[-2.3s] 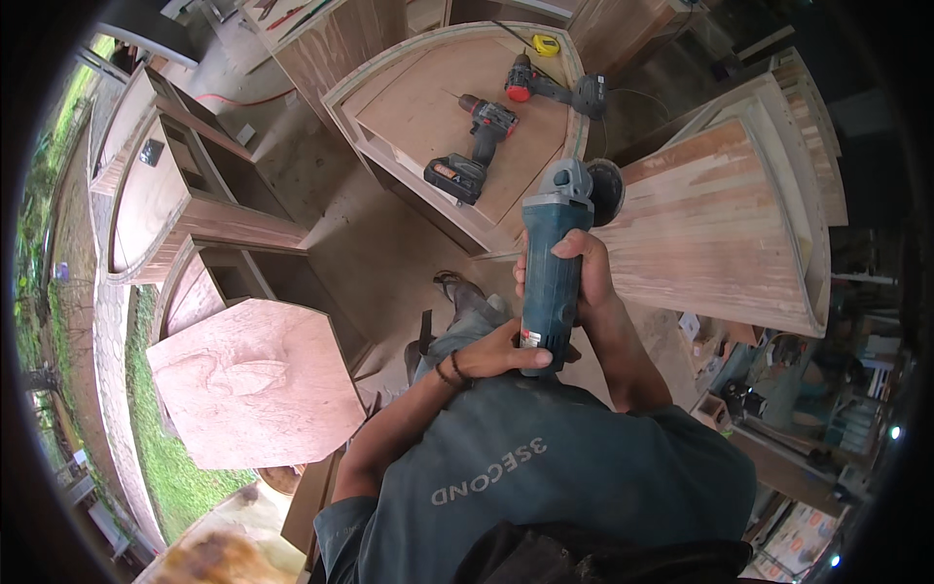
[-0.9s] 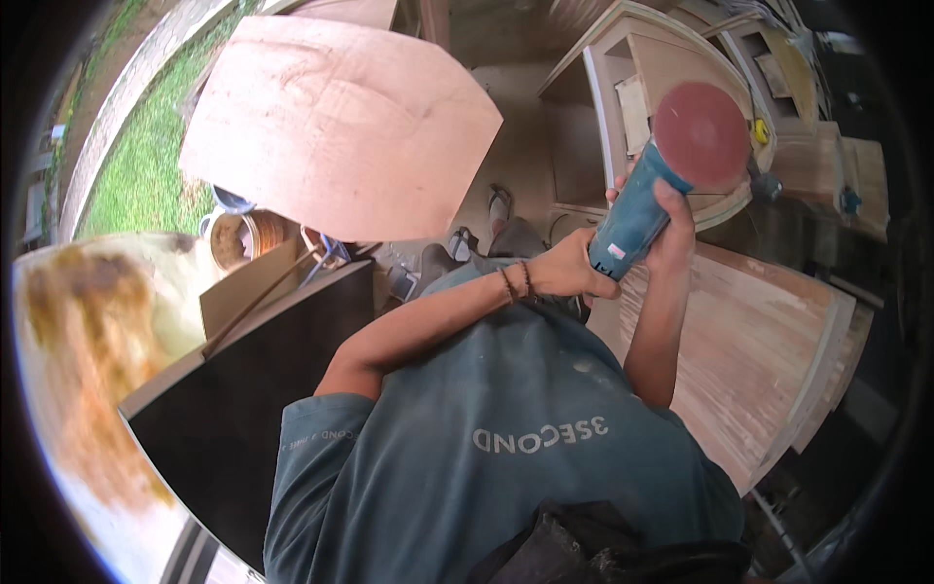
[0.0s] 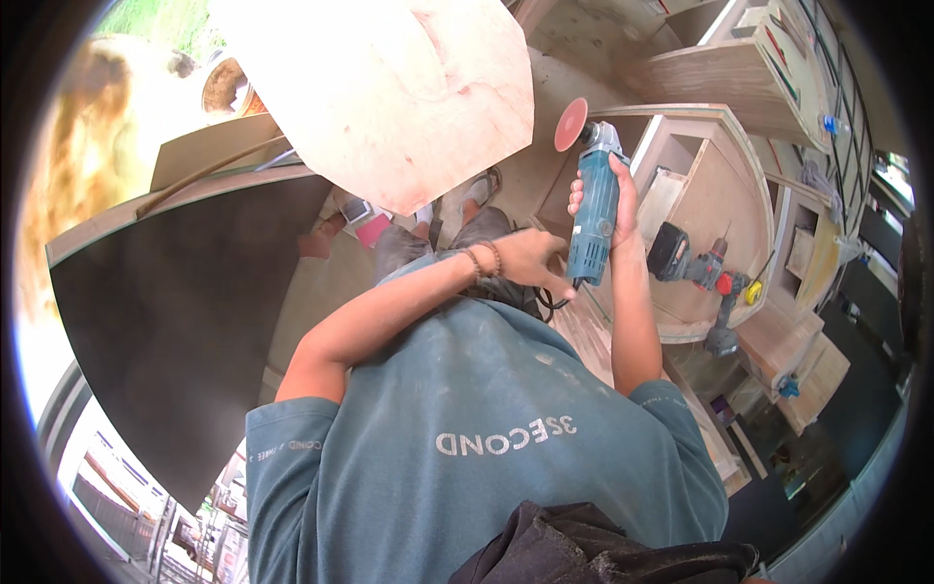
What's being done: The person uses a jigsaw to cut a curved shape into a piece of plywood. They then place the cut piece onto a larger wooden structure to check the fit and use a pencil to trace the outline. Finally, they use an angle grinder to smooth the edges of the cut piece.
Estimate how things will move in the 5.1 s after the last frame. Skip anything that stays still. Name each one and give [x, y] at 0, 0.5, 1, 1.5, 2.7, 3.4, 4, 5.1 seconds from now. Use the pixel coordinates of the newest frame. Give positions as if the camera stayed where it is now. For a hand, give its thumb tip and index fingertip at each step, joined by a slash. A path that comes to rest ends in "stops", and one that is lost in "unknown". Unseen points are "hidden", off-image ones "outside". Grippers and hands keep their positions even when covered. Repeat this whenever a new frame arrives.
teal angle grinder with red sanding disc: [597, 201] [584, 200] [580, 197] [581, 195] [585, 183] [582, 188] [585, 183] [588, 160]
left hand: [570, 288]/[563, 264] [397, 67]/[363, 39] [403, 62]/[368, 32] [402, 62]/[367, 33] [405, 53]/[359, 23] [399, 56]/[347, 25] [397, 59]/[344, 24] unknown
right hand: [615, 159]/[582, 173] [593, 156]/[568, 176] [589, 154]/[565, 176] [590, 153]/[565, 172] [590, 140]/[566, 160] [589, 146]/[563, 165] [591, 139]/[566, 160] [591, 117]/[567, 138]

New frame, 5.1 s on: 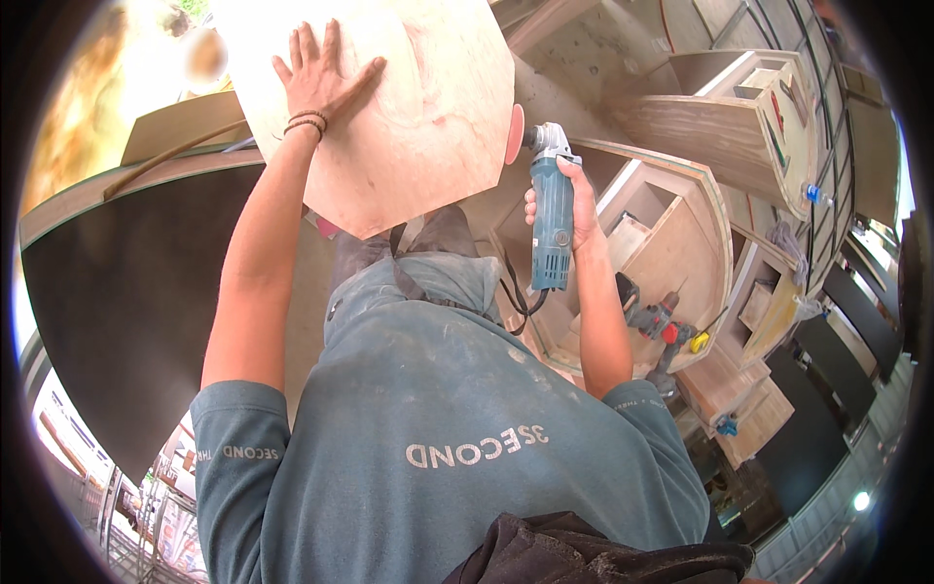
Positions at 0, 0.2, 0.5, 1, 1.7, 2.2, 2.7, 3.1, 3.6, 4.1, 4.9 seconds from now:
teal angle grinder with red sanding disc: [552, 203] [553, 198] [554, 195] [553, 193] [556, 187] [557, 175] [561, 167] [563, 161] [565, 153] [562, 163] [558, 185]
right hand: [564, 160]/[536, 176] [564, 155]/[538, 172] [564, 151]/[538, 169] [563, 151]/[536, 168] [564, 144]/[538, 161] [566, 132]/[541, 150] unknown

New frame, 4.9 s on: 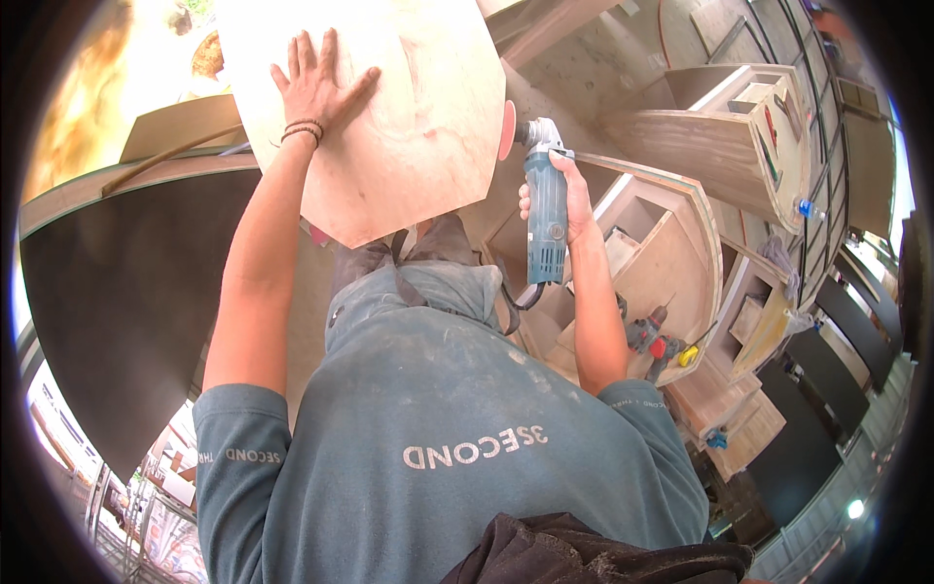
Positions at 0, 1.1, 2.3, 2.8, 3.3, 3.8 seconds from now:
teal angle grinder with red sanding disc: [546, 199] [539, 219] [531, 240] [528, 250] [524, 257] [524, 259]
right hand: [556, 154]/[529, 170] [552, 175]/[525, 190] [546, 199]/[519, 212] [542, 210]/[516, 222] [540, 217]/[513, 229] [539, 220]/[512, 231]

